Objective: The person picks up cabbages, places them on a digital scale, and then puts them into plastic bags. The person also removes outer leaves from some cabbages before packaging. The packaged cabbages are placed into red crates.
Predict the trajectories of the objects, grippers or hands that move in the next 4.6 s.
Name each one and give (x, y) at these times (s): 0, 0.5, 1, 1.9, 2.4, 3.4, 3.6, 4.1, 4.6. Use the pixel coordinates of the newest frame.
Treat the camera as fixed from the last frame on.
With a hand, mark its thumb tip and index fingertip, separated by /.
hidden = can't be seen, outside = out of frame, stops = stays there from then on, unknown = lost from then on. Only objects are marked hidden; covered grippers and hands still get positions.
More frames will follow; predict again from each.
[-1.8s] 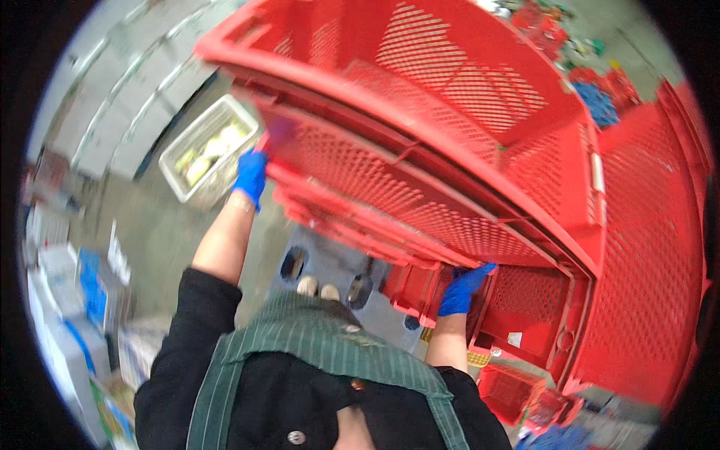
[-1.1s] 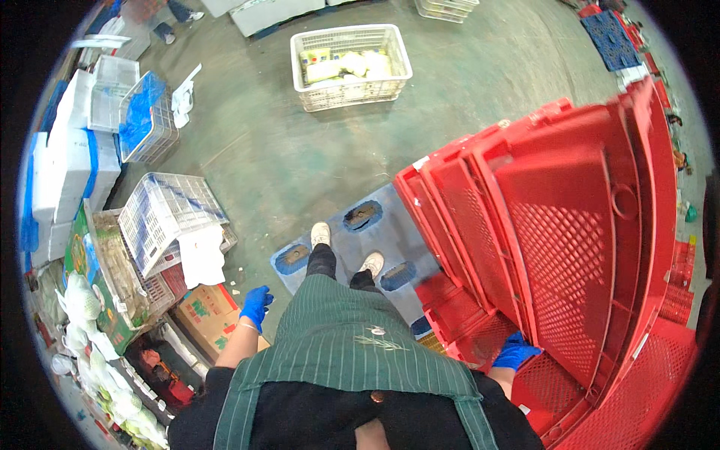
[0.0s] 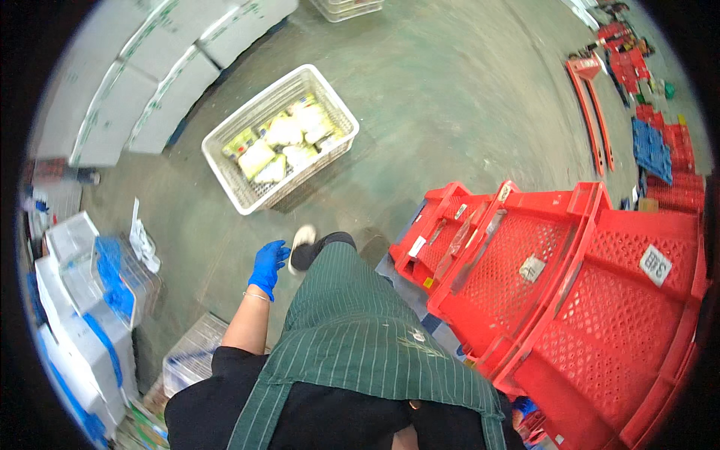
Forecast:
left hand: (278, 243)/(284, 241) (333, 132)/(333, 138) (369, 90)/(368, 98) (416, 152)/(414, 158) (387, 316)/(383, 313) outside/(331, 449) outside outside outside
right hand: (490, 372)/(501, 368) (429, 351)/(416, 354) (399, 332)/(389, 330) (324, 296)/(317, 289) (267, 325)/(267, 316) (246, 444)/(248, 439) outside outside outside

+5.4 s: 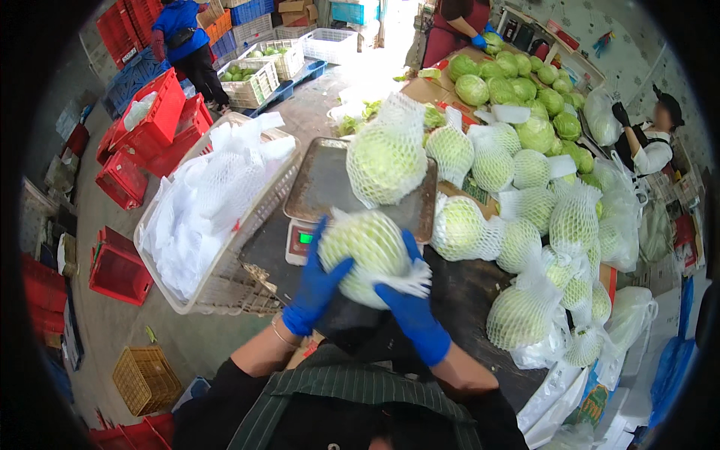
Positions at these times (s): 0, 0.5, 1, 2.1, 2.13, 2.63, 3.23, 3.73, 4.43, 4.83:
netted cabbage: (363, 255) (327, 167) (322, 174) (322, 179) (322, 178) (417, 308) (471, 219) stops
netted cabbage: (459, 227) (459, 227) (459, 227) (459, 227) (459, 227) (459, 227) (485, 210) (321, 164) (326, 170) (326, 170)
left hand: (350, 263)/(326, 228) (313, 172)/(303, 134) (255, 140)/(253, 123) (287, 139)/(299, 137) (291, 141)/(304, 141) (387, 324)/(395, 287) (501, 242)/(510, 207) (313, 175)/(291, 154) (329, 233)/(337, 220) (429, 362)/(442, 353)
right hand: (370, 286)/(403, 239) (371, 219)/(376, 194) (447, 227)/(442, 224) (414, 227)/(418, 216) (393, 219)/(397, 209) (449, 294)/(441, 290) (507, 235)/(487, 215) (326, 218)/(341, 172) (482, 306)/(488, 293) (499, 388)/(501, 384)

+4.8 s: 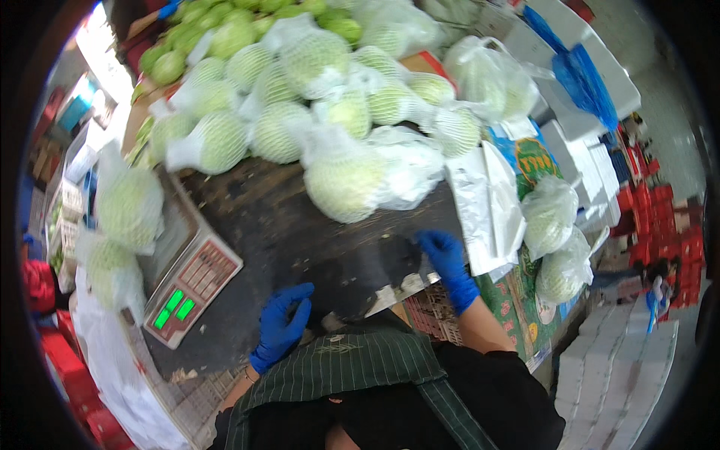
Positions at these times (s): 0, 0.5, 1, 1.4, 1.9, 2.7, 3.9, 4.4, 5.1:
large netted cabbage: (129, 205) (129, 205) (129, 205) (129, 205) (129, 205) (129, 205) (129, 205) (134, 193) (155, 341)
netted cabbage: (112, 273) (112, 273) (112, 273) (112, 273) (112, 273) (112, 273) (112, 273) (119, 262) (84, 383)
clear plastic bag: (486, 208) (498, 199) (472, 211) (400, 206) (280, 312) (188, 365) (161, 365) (151, 274) hidden
left hand: (309, 305)/(310, 288) (406, 230)/(404, 223) (431, 210)/(427, 210) (289, 194)/(301, 181) (177, 357)/(180, 341) (215, 367)/(164, 370) (134, 403)/(124, 386) (104, 294)/(113, 282) (99, 408)/(73, 377)
right hand: (418, 241)/(418, 235) (473, 204)/(472, 201) (451, 228)/(448, 220) (479, 180)/(486, 170) (324, 247)/(314, 251) (223, 251)/(214, 246) (281, 178)/(249, 189) (162, 153)/(162, 160) (439, 93)/(431, 81)

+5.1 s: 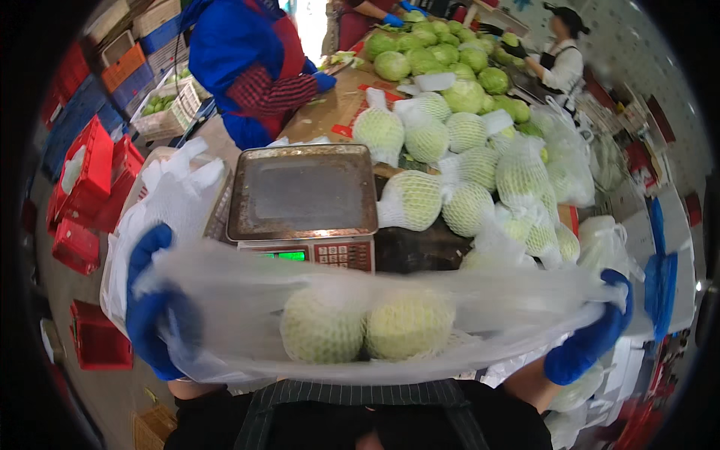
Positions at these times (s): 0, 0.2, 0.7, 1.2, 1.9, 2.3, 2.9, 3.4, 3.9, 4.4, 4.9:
large netted cabbage: (408, 323) (449, 360) hidden hidden hidden hidden hidden hidden hidden hidden hidden
netted cabbage: (323, 324) (398, 383) hidden hidden hidden hidden hidden hidden hidden hidden hidden
clear plastic bag: (366, 315) (431, 363) (464, 439) (487, 446) (477, 440) (466, 401) (457, 367) (466, 362) (502, 408) (588, 337) (579, 332)
left hand: (182, 304)/(169, 244) (258, 314)/(258, 269) outside/(555, 384) (470, 423)/(542, 335) outside/(542, 397) (428, 366)/(437, 327) (311, 260)/(318, 227) (382, 275)/(393, 254) (554, 330)/(566, 285) (410, 332)/(409, 313) (438, 280)/(435, 265)
right hand: (604, 284)/(602, 272) (617, 301)/(600, 293) (556, 438)/(563, 428) (492, 383)/(510, 367) (445, 406)/(456, 399) (407, 339)/(426, 296) (489, 345)/(476, 344) (412, 384)/(396, 391) (453, 338)/(452, 319) (607, 330)/(609, 327) (518, 293)/(536, 272)

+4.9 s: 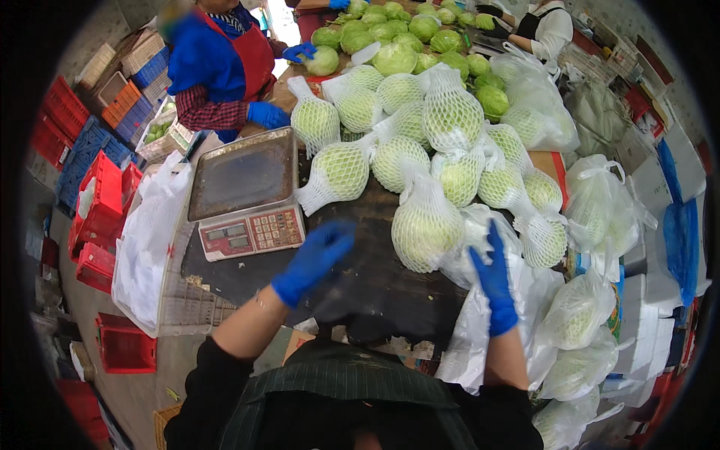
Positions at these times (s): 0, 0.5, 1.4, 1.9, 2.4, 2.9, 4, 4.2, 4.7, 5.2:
netted cabbage: (340, 171) (361, 207) (211, 186) (202, 188) (197, 187) (197, 187) (357, 217) (358, 211) stops
large netted cabbage: (426, 231) (425, 232) (244, 162) (263, 165) stops
left hand: (347, 234)/(350, 221) (358, 176)/(351, 164) (200, 155)/(213, 159) (188, 153)/(180, 150) (154, 150)/(150, 141) (161, 163)/(168, 161) (338, 215)/(333, 190) (348, 207)/(348, 185) (352, 206)/(354, 191) (367, 212)/(370, 199)
right hand: (475, 251)/(499, 225) (448, 254)/(464, 226) (257, 145)/(274, 129) (330, 142)/(333, 122) (467, 248)/(468, 236) (276, 253)/(269, 229) (406, 219)/(411, 200) (424, 206)/(427, 193) (461, 257)/(461, 248) (501, 276)/(501, 272)

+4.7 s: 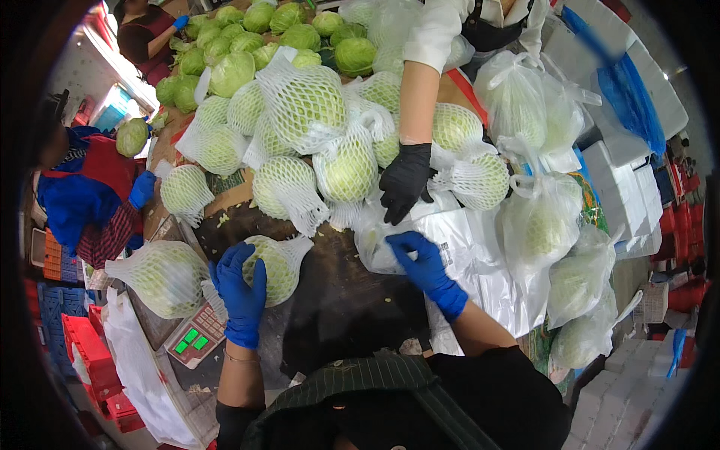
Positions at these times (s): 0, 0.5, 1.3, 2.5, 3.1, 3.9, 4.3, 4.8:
netted cabbage: (268, 270) (264, 272) (251, 277) (246, 290) (232, 215) (224, 214) stops
netted cabbage: (384, 146) (384, 146) (395, 150) (138, 334) (150, 294) (143, 312) stops
clear plastic bag: (472, 264) (472, 264) (472, 264) (472, 264) (472, 264) (472, 264) (468, 285) (465, 297)
left hand: (260, 266)/(252, 252) (275, 264)/(270, 251) (373, 177)/(376, 174) (124, 349)/(126, 333) (128, 301)/(130, 288) (115, 344)/(116, 323) (320, 322)/(332, 308) (444, 249)/(441, 249)
right hand: (395, 248)/(390, 239) (449, 241)/(447, 237) (389, 132)/(407, 119) (283, 314)/(263, 289) (228, 223)/(223, 201) (365, 292)/(363, 275) (464, 273)/(470, 265) (466, 267)/(468, 260)

